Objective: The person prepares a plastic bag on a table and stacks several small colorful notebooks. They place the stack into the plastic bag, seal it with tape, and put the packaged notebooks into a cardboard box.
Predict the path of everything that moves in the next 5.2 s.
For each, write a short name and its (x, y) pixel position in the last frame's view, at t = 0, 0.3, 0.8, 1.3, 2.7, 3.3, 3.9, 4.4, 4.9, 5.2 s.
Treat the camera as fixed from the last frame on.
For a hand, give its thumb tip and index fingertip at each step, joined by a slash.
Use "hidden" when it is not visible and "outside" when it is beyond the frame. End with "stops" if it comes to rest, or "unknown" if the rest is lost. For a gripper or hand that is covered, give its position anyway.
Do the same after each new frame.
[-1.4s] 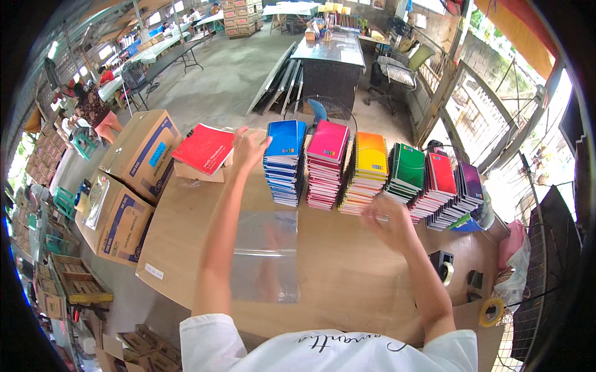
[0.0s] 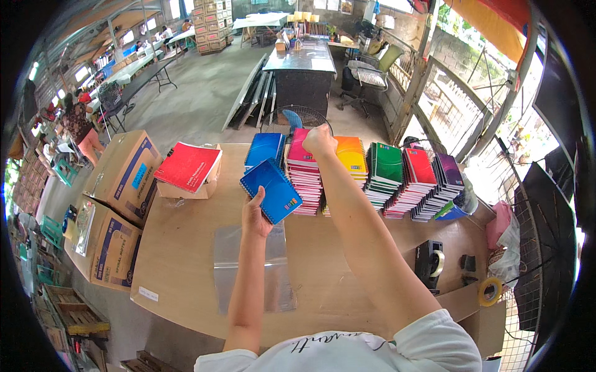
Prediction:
blue spiral notebook: (272, 191) (275, 194) (281, 202) (309, 215) (364, 239) hidden hidden hidden (398, 340) (401, 324)
pink spiral notebook: (303, 146) (302, 147) (301, 137) (297, 194) (335, 206) (349, 219) (347, 226) (349, 253) (377, 302) (389, 323)
yellow spiral notebook: (349, 154) (349, 154) (349, 154) (345, 154) (358, 200) (356, 214) (378, 224) hidden hidden hidden
green spiral notebook: (387, 163) (387, 163) (387, 163) (387, 163) (344, 223) (353, 232) (360, 260) (367, 283) hidden hidden
red spiral notebook: (420, 166) (420, 166) (420, 166) (420, 166) (422, 166) (383, 242) (361, 235) (355, 261) hidden hidden
purple spiral notebook: (450, 170) (450, 170) (450, 170) (450, 170) (450, 170) (450, 170) (442, 166) (370, 254) (383, 353) (390, 312)
left hand: (261, 185)/(264, 178) (268, 188)/(268, 180) (255, 191)/(269, 183) (288, 194)/(292, 188) (341, 221)/(350, 215) (356, 228)/(365, 222) (356, 244)/(361, 239) (364, 265)/(363, 252) (380, 346)/(415, 335) (341, 321)/(352, 300)
right hand: (308, 142)/(322, 133) (314, 140)/(328, 128) (302, 133)/(318, 125) (354, 146)/(364, 136) (431, 166)/(439, 161) (386, 233)/(374, 217) (449, 173)/(456, 170) (381, 266)/(392, 255) (404, 327)/(383, 330) (407, 326)/(402, 314)

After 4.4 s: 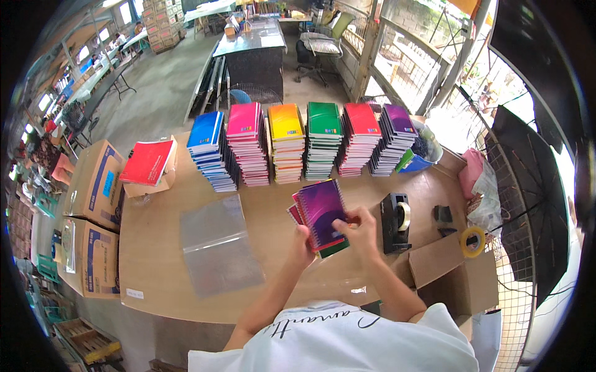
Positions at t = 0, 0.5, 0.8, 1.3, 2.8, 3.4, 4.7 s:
blue spiral notebook: hidden (375, 301) (377, 284) (323, 268) (321, 270) (321, 268) (314, 265)
pink spiral notebook: (297, 213) (341, 262) (362, 284) hidden hidden hidden hidden
purple spiral notebook: (322, 212) (360, 316) (361, 272) (323, 247) (321, 254) hidden hidden
clear plastic wrapping sheet: (325, 264) (325, 264) (325, 264) (325, 264) (325, 264) (325, 264) (310, 264)
left hand: (315, 224)/(315, 211) (351, 309)/(385, 293) (314, 287)/(321, 264) (317, 286)/(308, 237) (322, 275)/(313, 249) (295, 307)/(289, 285) (289, 293)/(293, 275)
right hand: (336, 223)/(346, 211) (376, 286)/(357, 292) (382, 285)/(376, 273) (326, 277)/(344, 236) (322, 271)/(332, 251) (308, 270)/(315, 252) (342, 241)/(341, 249)

